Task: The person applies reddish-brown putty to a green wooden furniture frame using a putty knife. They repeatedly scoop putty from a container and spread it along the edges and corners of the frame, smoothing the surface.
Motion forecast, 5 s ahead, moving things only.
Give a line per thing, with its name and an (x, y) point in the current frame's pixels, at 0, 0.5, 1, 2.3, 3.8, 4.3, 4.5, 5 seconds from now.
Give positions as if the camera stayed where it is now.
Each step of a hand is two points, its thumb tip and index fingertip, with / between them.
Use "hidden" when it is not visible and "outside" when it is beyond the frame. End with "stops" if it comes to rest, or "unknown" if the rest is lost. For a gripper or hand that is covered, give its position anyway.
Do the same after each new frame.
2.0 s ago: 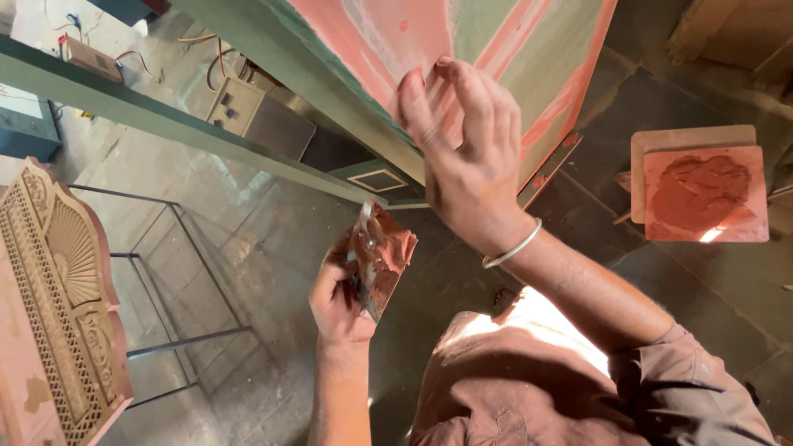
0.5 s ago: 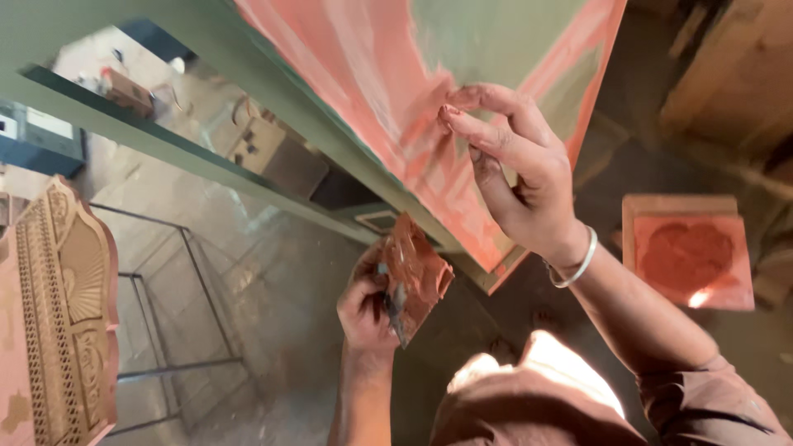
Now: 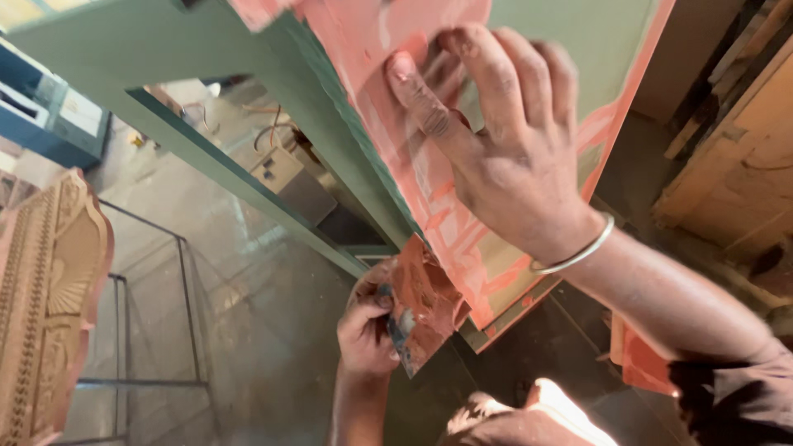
flat metal putty scraper loaded with reddish-brown putty: (424, 305) (414, 306) (403, 315) (457, 329) (454, 319) (465, 326) (474, 325) (467, 327)
left hand: (382, 300)/(401, 264) (373, 310)/(393, 269) (366, 311)/(388, 274) (424, 327)/(441, 299) (415, 320)/(432, 284) (427, 323)/(446, 288) (434, 322)/(456, 287) (429, 326)/(448, 291)
right hand: (440, 106)/(385, 52) (459, 102)/(411, 39) (427, 119)/(357, 81) (511, 326)/(469, 320) (497, 239)/(486, 208) (486, 241)/(476, 208) (493, 246)/(477, 217) (487, 238)/(469, 210)

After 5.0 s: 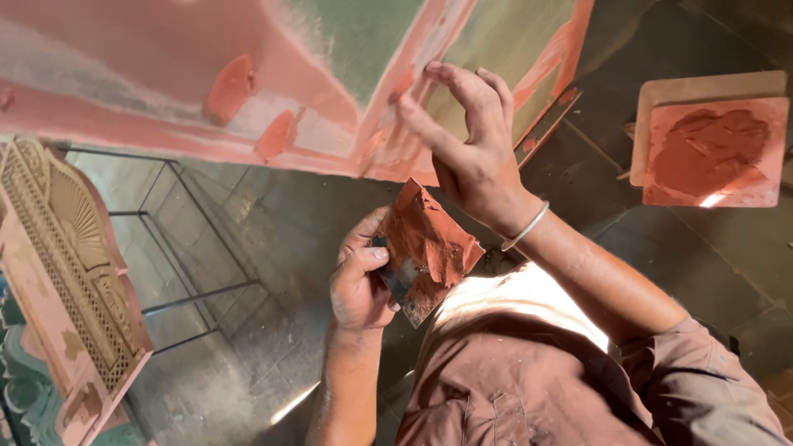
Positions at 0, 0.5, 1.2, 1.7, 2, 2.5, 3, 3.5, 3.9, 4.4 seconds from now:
flat metal putty scraper loaded with reddish-brown putty: (425, 251) (428, 253) (451, 252) (450, 233) (430, 218) (426, 229) (429, 234) (428, 233) (438, 245) (446, 254)
left hand: (378, 256)/(401, 210) (379, 257)/(399, 213) (411, 241)/(443, 216) (407, 234)/(430, 197) (394, 224)/(411, 182) (383, 236)/(408, 195) (383, 235)/(409, 191) (381, 236)/(409, 189) (391, 237)/(413, 206) (410, 245)/(435, 222)
right hand: (444, 134)/(406, 100) (460, 102)/(427, 56) (524, 229)/(460, 219) (525, 234)/(466, 214) (504, 224)/(454, 209) (441, 70)/(422, 17) (441, 84)/(416, 16) (470, 19)/outside (471, 188)/(412, 168) (500, 255)/(455, 237)

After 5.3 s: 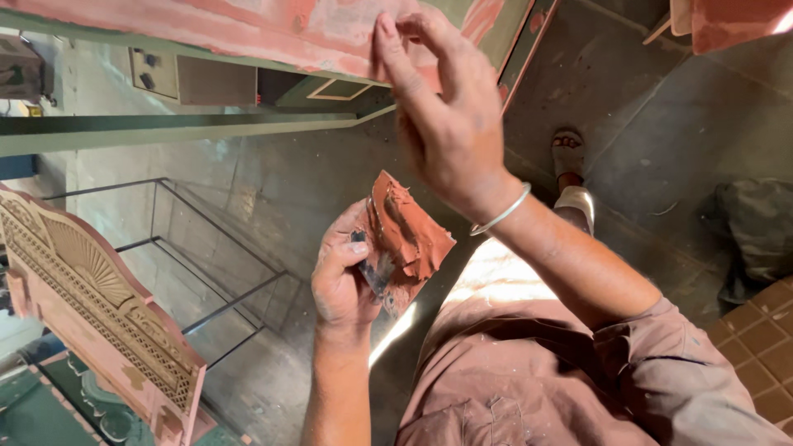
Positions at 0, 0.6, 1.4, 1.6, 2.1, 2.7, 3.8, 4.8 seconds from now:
flat metal putty scraper loaded with reddish-brown putty: (404, 245) (434, 260) (463, 265) (468, 263) (453, 259) (482, 217) (588, 227) (544, 175)
left hand: (358, 249)/(380, 199) (388, 257)/(409, 207) (417, 254)/(446, 209) (420, 253)/(451, 208) (412, 249)/(437, 210) (459, 207)/(477, 183) (563, 211)/(584, 198) (520, 174)/(534, 158)
right hand: (411, 90)/(387, 33) (478, 97)/(460, 42) (447, 127)/(452, 62) (445, 126)/(442, 82) (499, 177)/(464, 138) (567, 233)/(545, 224) (730, 287)/(772, 159) (523, 154)/(541, 102)

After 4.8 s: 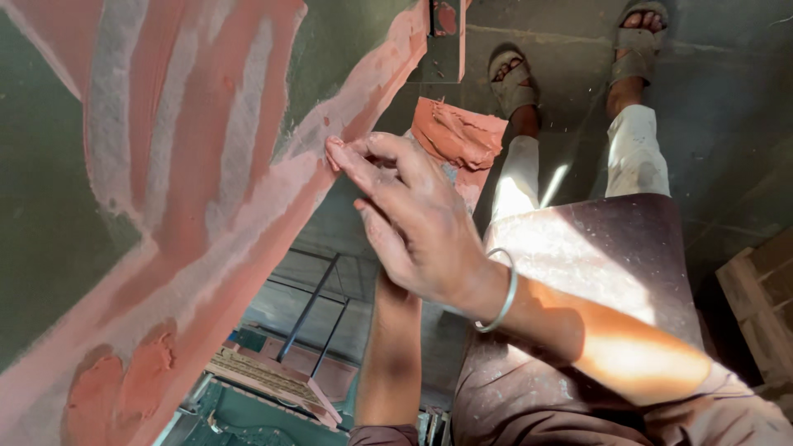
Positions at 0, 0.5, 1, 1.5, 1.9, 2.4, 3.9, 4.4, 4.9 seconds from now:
flat metal putty scraper loaded with reddish-brown putty: (458, 146) (484, 148) (482, 155) (475, 196) (473, 157) (481, 137) (519, 158) (497, 174) (517, 200)
left hand: (422, 169)/(438, 125) (425, 170)/(439, 128) (438, 170)/(451, 130) (442, 189)/(470, 150) (437, 167)/(453, 127) (424, 148)/(440, 117) (470, 160)/(473, 149) (468, 181)/(478, 152) (481, 196)/(507, 161)
right hand: (368, 207)/(335, 147) (375, 215)/(339, 155) (387, 203)/(327, 161) (583, 148)/(507, 142) (550, 173)/(516, 161) (425, 149)/(405, 92) (456, 100)/(428, 57) (494, 90)/(448, 72) (606, 179)/(540, 159)

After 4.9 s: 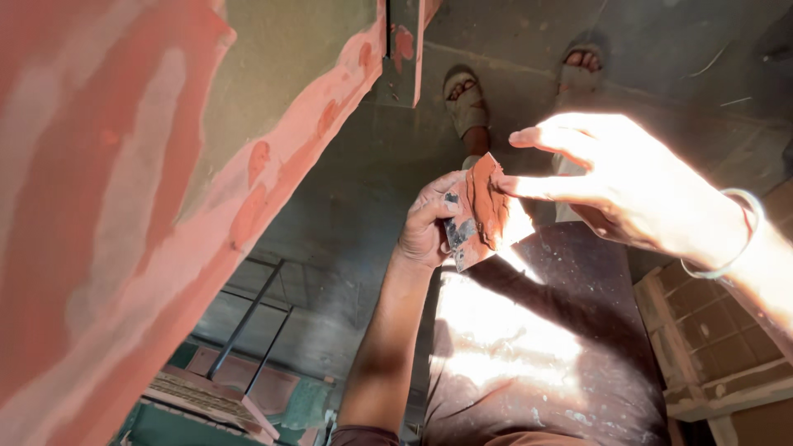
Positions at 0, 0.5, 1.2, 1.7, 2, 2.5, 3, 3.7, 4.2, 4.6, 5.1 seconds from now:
flat metal putty scraper loaded with reddish-brown putty: (486, 212) (493, 195) (485, 123) (465, 94) (458, 64) (473, 58) (459, 53) (457, 47) (378, 24) (397, 30) (443, 69)
left hand: (452, 207)/(477, 173) (459, 196)/(481, 164) (442, 137)/(447, 87) (411, 115)/(416, 63) (387, 111)/(402, 64) (391, 87)/(417, 62) (380, 99)/(412, 85) (380, 110)/(396, 68) (377, 100)/(369, 35) (367, 88)/(353, 17) (384, 133)/(393, 101)
right hand: (570, 198)/(510, 178) (603, 246)/(524, 226) (240, 241)/(149, 181) (287, 275)/(183, 231) (246, 232)/(151, 164) (252, 265)/(136, 199) (190, 200)/(30, 117) (228, 210)/outside (296, 126)/(157, 13) (440, 89)/(340, 34) unknown

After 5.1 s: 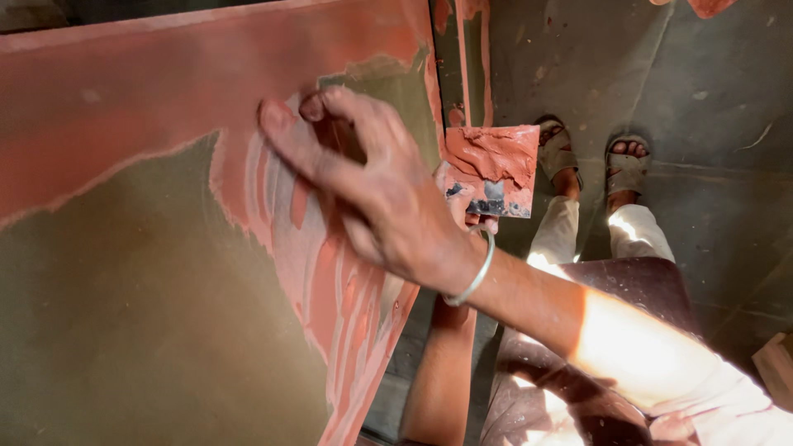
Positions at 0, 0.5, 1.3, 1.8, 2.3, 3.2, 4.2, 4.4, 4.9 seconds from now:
flat metal putty scraper loaded with reddish-brown putty: (491, 170) (519, 169) (567, 236) (546, 206) (565, 197) (591, 202) (561, 246) (566, 243) (586, 212)
left hand: (455, 210)/(460, 191) (422, 215)/(428, 192) (531, 226)/(553, 202) (512, 206)/(520, 175) (532, 195)/(538, 165) (539, 198)/(555, 172) (531, 244)/(551, 220) (531, 239)/(556, 210) (546, 213)/(563, 195)
right hand: (341, 182)/(270, 124) (426, 192)/(344, 169) (634, 214)/(588, 196) (552, 102)/(534, 73) (449, 90)/(440, 43) (458, 125)/(443, 77) (565, 178)/(535, 156) (606, 203)/(575, 174) (592, 124)/(549, 109)

